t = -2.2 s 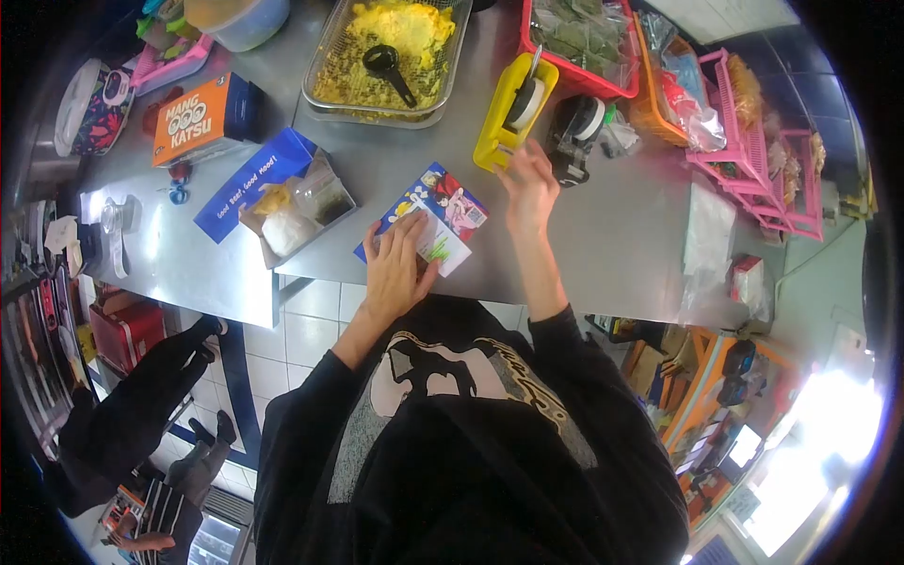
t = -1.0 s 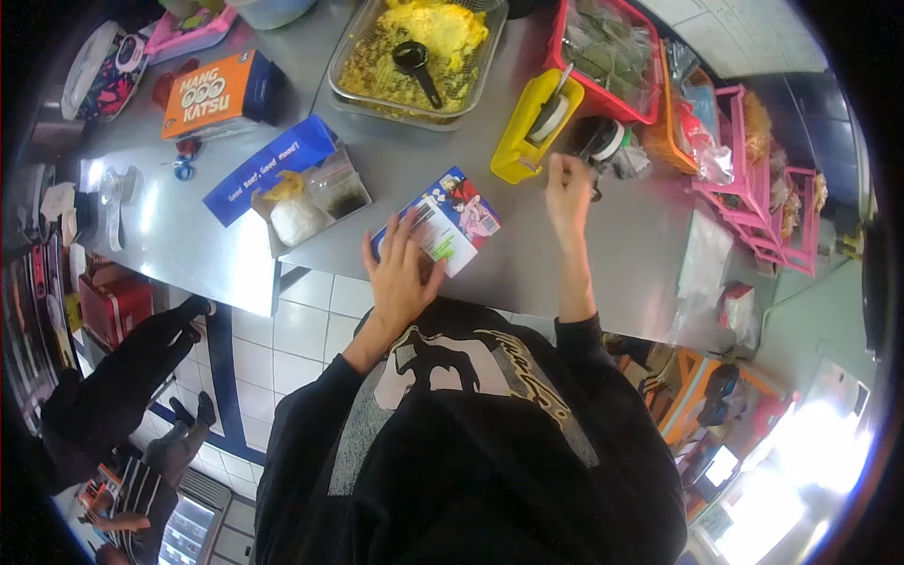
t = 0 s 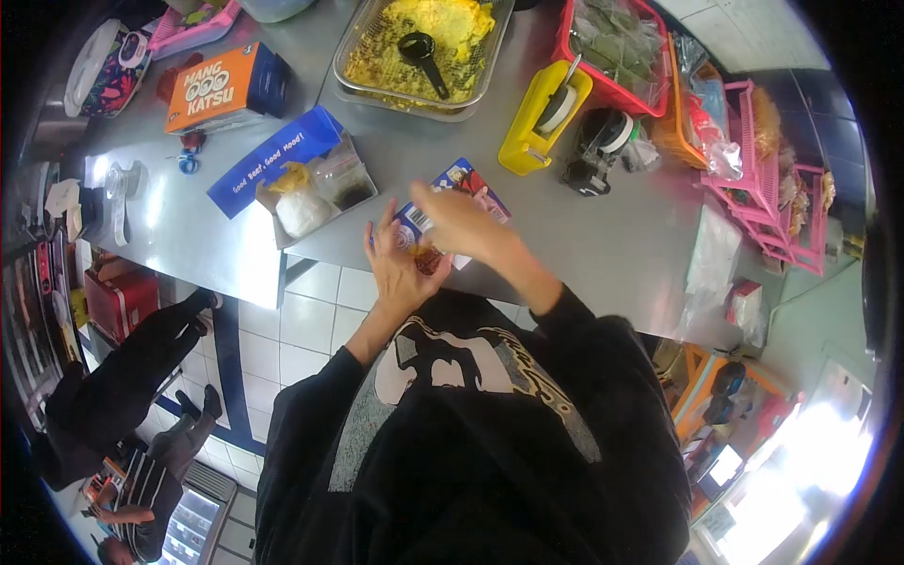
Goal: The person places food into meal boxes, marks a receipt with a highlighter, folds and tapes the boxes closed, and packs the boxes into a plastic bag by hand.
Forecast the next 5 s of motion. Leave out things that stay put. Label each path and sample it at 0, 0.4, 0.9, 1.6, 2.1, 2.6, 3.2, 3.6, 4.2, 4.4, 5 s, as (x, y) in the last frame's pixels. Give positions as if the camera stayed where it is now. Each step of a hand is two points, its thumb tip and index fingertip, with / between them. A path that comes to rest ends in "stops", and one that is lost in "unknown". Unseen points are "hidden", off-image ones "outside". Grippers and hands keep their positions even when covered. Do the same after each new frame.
blue meal box with receipt: (444, 222) (444, 226) (450, 220) (443, 230) (444, 230) (443, 230) (450, 233) (494, 255) (532, 251) stops
left hand: (448, 255)/(403, 218) (442, 279)/(412, 231) (443, 267)/(415, 214) (437, 264)/(392, 218) (440, 270)/(390, 221) (443, 270)/(399, 225) (445, 278)/(400, 223) (486, 301)/(463, 237) (267, 182)/(214, 206) (239, 175)/(194, 188) (255, 236)/(234, 205)
right hand: (429, 235)/(427, 197) (488, 177)/(512, 161) (546, 149)/(531, 150) (494, 231)/(497, 229) (456, 249)/(461, 242) (461, 244)/(484, 239) (482, 244)/(474, 218) (499, 286)/(505, 261) (333, 166)/(347, 110) (302, 139)/(320, 87) (368, 171)/(328, 146)

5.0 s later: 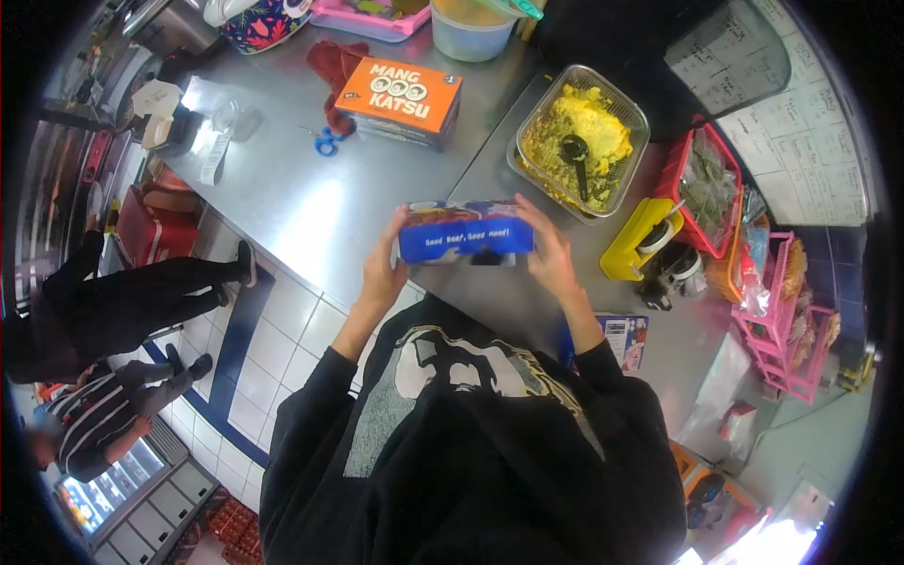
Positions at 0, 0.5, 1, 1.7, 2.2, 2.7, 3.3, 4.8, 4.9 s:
left hand: (401, 251)/(404, 216) (424, 241)/(405, 211) (421, 238)/(407, 201) (423, 250)/(415, 209) (418, 249)/(412, 210) (421, 250)/(412, 210) (421, 253)/(411, 210) (390, 263)/(383, 253) (389, 263)/(384, 257)
right hand: (529, 242)/(518, 211) (517, 255)/(515, 233) (519, 262)/(511, 244) (502, 248)/(518, 225) (506, 247)/(504, 241) (505, 248)/(511, 236) (504, 254)/(512, 228) (507, 257)/(513, 241) (506, 257)/(513, 241)

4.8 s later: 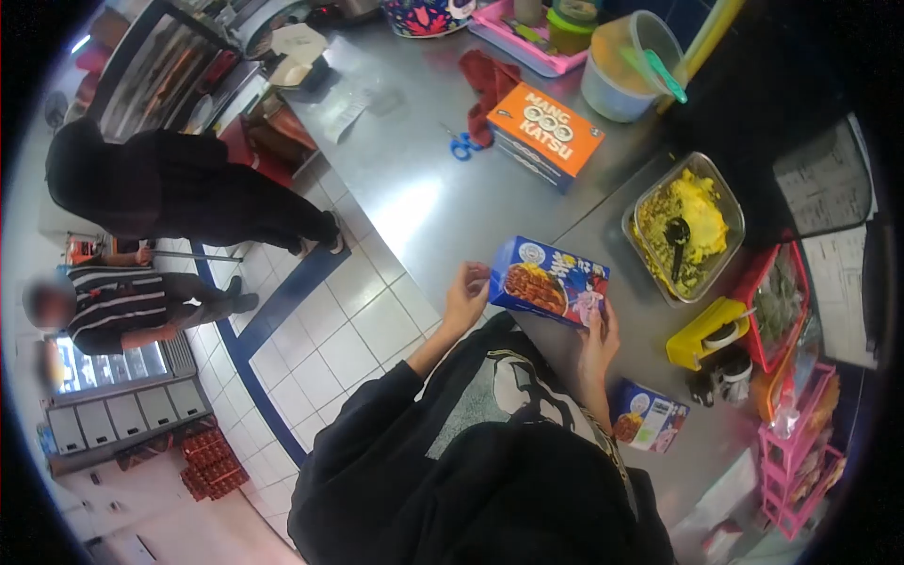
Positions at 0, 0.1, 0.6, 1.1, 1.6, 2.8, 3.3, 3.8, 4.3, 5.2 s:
blue meal box: (549, 282) (549, 281) (546, 263) (542, 285) (545, 278) (544, 272) (553, 279) (558, 262) (557, 264) (549, 277)
left hand: (490, 280)/(486, 268) (489, 279)/(486, 273) (493, 285)/(497, 277) (497, 293)/(498, 281) (494, 285)/(493, 270) (497, 267)/(500, 272) (502, 248)/(498, 266) (516, 250)/(506, 236) (501, 238)/(514, 208) (508, 270)/(496, 246)
right hand: (595, 311)/(604, 298) (595, 311)/(604, 298) (570, 231)/(584, 183) (429, 245)/(382, 177) (512, 292)/(485, 261) (571, 304)/(569, 264) (593, 309)/(619, 263) (616, 280)/(622, 249) (608, 289)/(616, 257) (581, 311)/(589, 285)

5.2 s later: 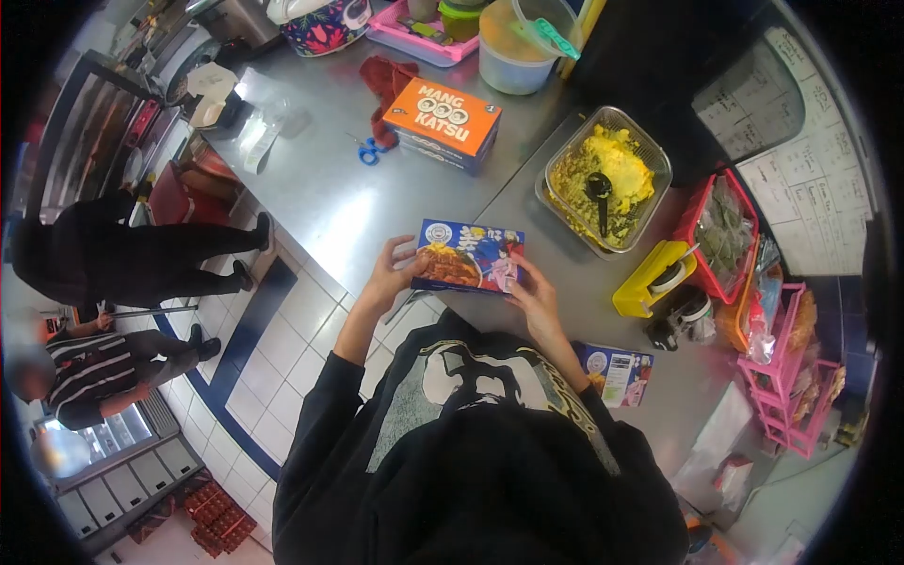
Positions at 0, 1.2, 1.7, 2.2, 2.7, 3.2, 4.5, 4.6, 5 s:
blue meal box: (469, 257) (490, 315) (494, 290) (492, 287) (498, 286) (497, 294) (497, 286) (497, 291) (502, 304)
left hand: (425, 259)/(413, 239) (481, 304)/(492, 274) (482, 299)/(490, 277) (481, 295)/(490, 278) (480, 299)/(488, 281) (481, 296)/(488, 281) (492, 292)/(498, 267) (494, 293)/(498, 270) (491, 297)/(498, 260)
right hand: (507, 283)/(511, 257) (506, 307)/(512, 291) (495, 306)/(504, 286) (498, 306)/(505, 288) (512, 288)/(514, 279) (499, 289)/(501, 287) (510, 301)/(513, 294) (510, 301)/(514, 295) (555, 337)/(579, 323)

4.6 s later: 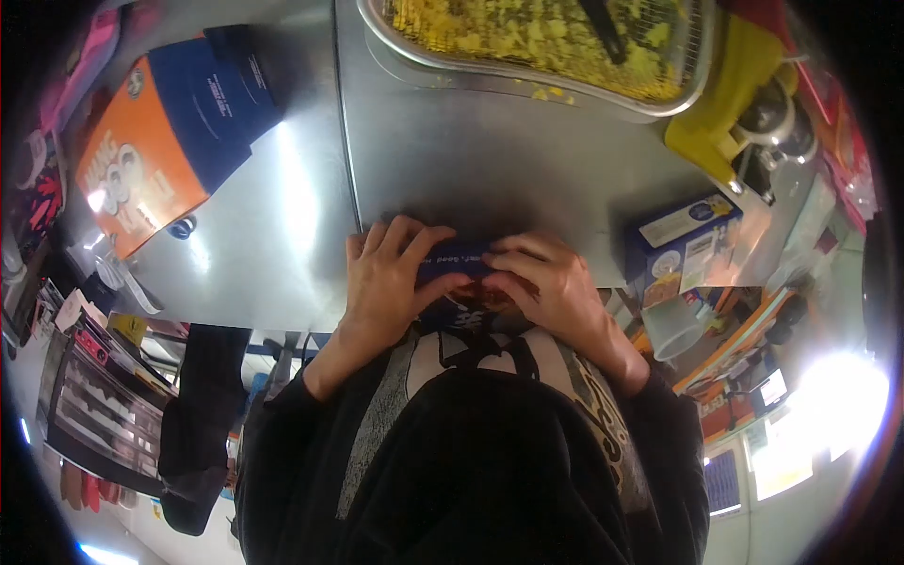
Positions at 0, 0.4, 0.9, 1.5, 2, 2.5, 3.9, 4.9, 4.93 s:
blue meal box: (463, 280) (473, 282) (523, 256) (509, 214) (479, 198) (429, 181) (756, 272) (765, 251) (765, 251)
left hand: (461, 283)/(443, 232) (461, 298)/(429, 252) (561, 290)/(587, 242) (592, 276)/(540, 222) (519, 277)/(491, 249) (461, 283)/(369, 190) (723, 347)/(792, 329) (821, 345)/(849, 322) (823, 346)/(850, 322)
right hand: (493, 285)/(493, 262) (591, 276)/(623, 258) (742, 224)/(761, 217) (710, 196)/(687, 183) (669, 207)/(659, 213) (497, 266)/(512, 249) (763, 348)/(755, 311) (801, 250)/(801, 248) (801, 248)/(801, 246)

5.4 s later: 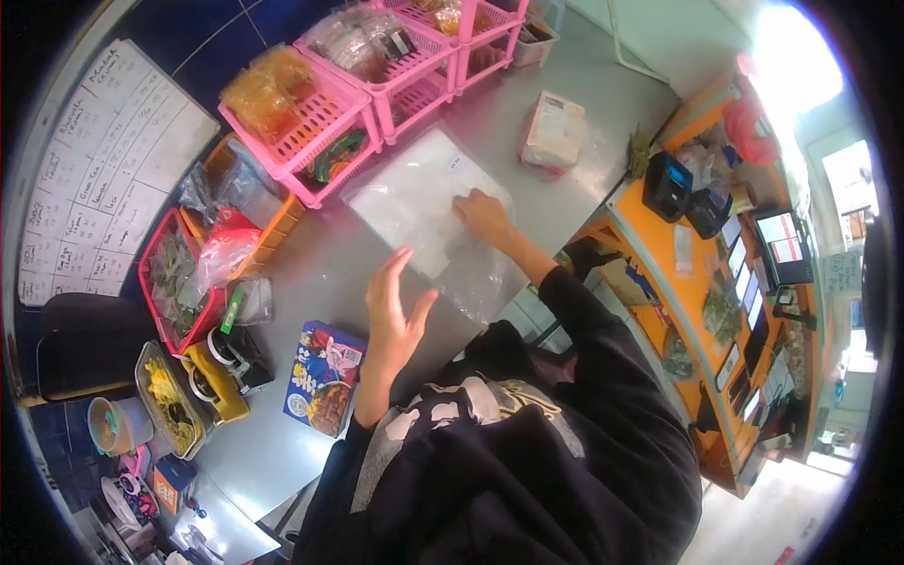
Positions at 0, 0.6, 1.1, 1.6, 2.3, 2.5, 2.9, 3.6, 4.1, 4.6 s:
clear plastic bag: (438, 219) (441, 217) (667, 289) (686, 267) (570, 320) (533, 314) (428, 438) (380, 548) (384, 517) (318, 511)
left hand: (437, 290)/(411, 252) (482, 250)/(469, 229) (546, 249)/(526, 221) (685, 280)/(685, 294) (584, 305)/(577, 305) (551, 303)/(539, 302) (433, 449)/(414, 442) (383, 557)/(340, 557) (373, 559)/(368, 561) outside
right hand: (458, 218)/(460, 215) (452, 220)/(453, 212) (715, 242)/(705, 258) (763, 253)/(753, 247) (764, 252)/(755, 246) (692, 244)/(682, 235) (460, 426)/(455, 432) (385, 556)/(356, 560) (359, 502)/(352, 502) (288, 481)/(271, 468)

